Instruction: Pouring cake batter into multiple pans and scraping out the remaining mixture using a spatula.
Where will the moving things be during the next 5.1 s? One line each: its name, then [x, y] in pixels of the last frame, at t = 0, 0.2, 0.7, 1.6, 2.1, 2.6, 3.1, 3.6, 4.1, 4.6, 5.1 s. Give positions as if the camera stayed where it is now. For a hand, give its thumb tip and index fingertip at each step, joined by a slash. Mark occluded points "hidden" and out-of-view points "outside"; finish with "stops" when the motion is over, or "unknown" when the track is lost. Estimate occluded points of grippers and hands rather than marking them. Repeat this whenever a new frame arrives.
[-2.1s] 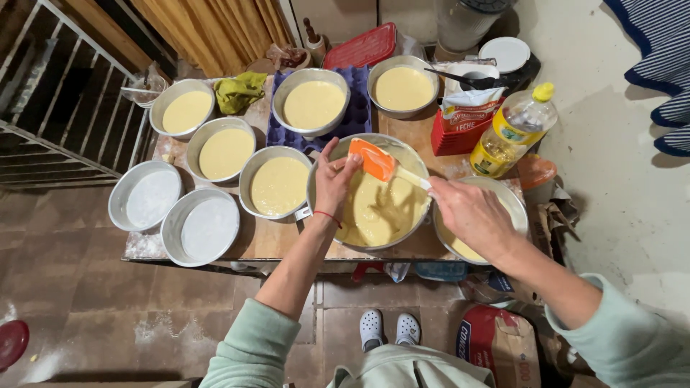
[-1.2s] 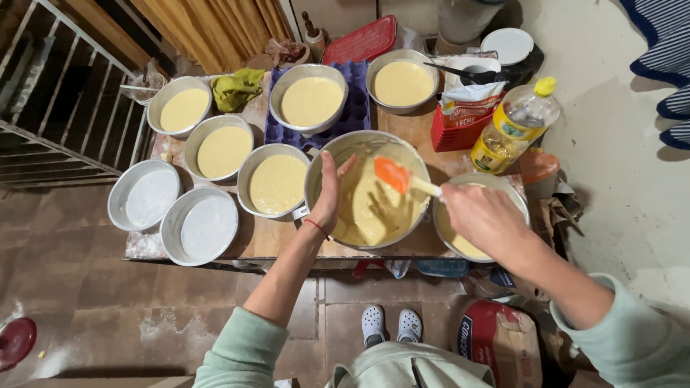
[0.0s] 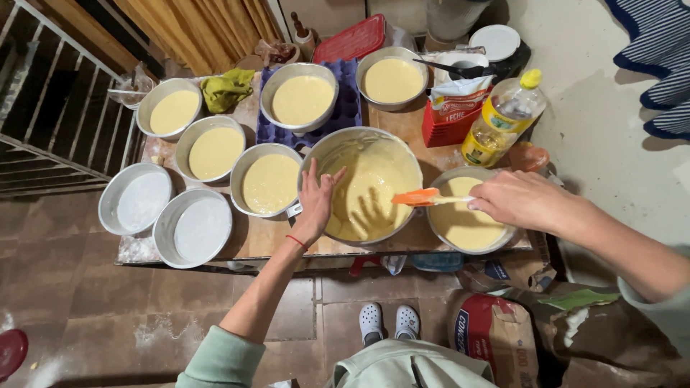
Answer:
orange spatula with pale handle: [437, 198] [451, 199] [507, 191] [531, 197] [454, 86] [219, 77] [215, 94] [209, 147] [196, 195] [264, 99] [639, 181]
round cake pan with batter: [471, 211] [471, 211] [471, 211] [505, 213] [400, 132] [185, 110] [185, 120] [180, 108] stops
floured round cake pan: [193, 228] [193, 228] [193, 228] [193, 228] [193, 228] [193, 228] [193, 228] [193, 228] [194, 227] [245, 178] [534, 221]
left hand: [327, 180]/[344, 167] [332, 181]/[347, 170] [403, 213]/[426, 185] [455, 219]/[465, 215] [293, 163]/[340, 143] [98, 128]/[141, 117] [127, 136]/[156, 131] [140, 188]/[149, 177] [142, 261]/[166, 253] [82, 236]/[134, 186] [304, 192]/[295, 162]
right hand: [469, 203]/[478, 204] [489, 204]/[500, 211] [535, 216]/[536, 209] [560, 219]/[561, 201] [472, 118]/[476, 97] [243, 99]/[247, 90] [231, 107]/[235, 102] [225, 152]/[224, 146] [220, 192]/[221, 188] [290, 134]/[298, 128] [609, 224]/[625, 221]

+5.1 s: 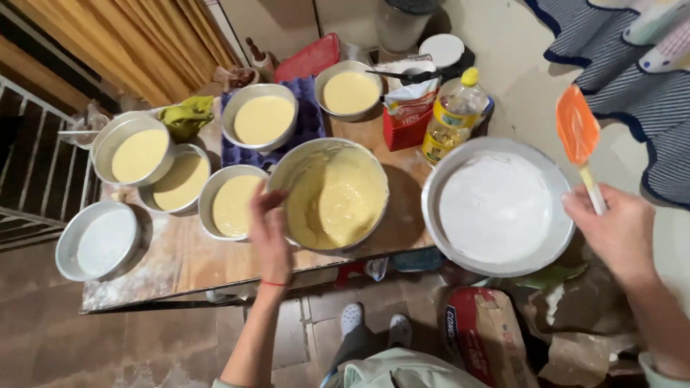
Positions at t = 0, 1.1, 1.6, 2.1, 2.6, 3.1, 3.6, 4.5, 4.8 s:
orange spatula with pale handle: [583, 157] [474, 189] [398, 154] [386, 170] [376, 185] hidden hidden hidden hidden
large steel mixing bowl: [328, 195] [352, 190] [351, 180] [374, 191] [371, 178] [380, 181] [392, 183] [399, 177] [403, 176]
floured round cake pan: [499, 207] [435, 214] stops
left hand: [276, 208]/[263, 180] [257, 173]/[279, 165] [382, 103]/[368, 102] [364, 185]/[408, 133] [364, 188]/[399, 120] [403, 203]/[440, 124] [418, 210]/[454, 132] [430, 205]/[471, 128] [424, 209]/[479, 138]
right hand: [564, 200]/[578, 196] [487, 214]/[495, 202] [452, 185]/[429, 158] [411, 173]/[405, 155] [416, 198]/[415, 192] [400, 187]/[391, 167] [462, 210]/[455, 198] [476, 207]/[468, 197] [418, 196]/[407, 177]

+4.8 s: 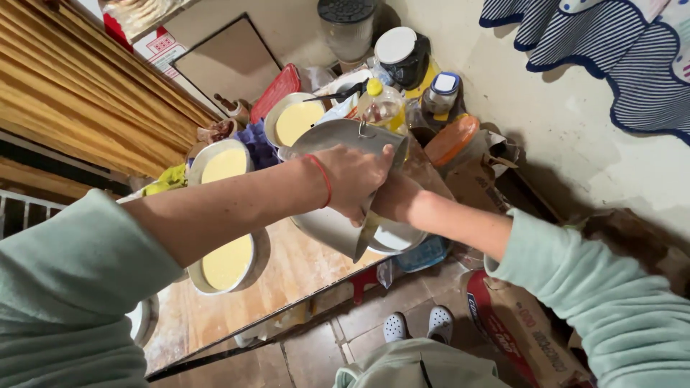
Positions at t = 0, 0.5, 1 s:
right hand: [370, 206]/[355, 191] [444, 202]/[446, 202] [395, 185]/[386, 170]

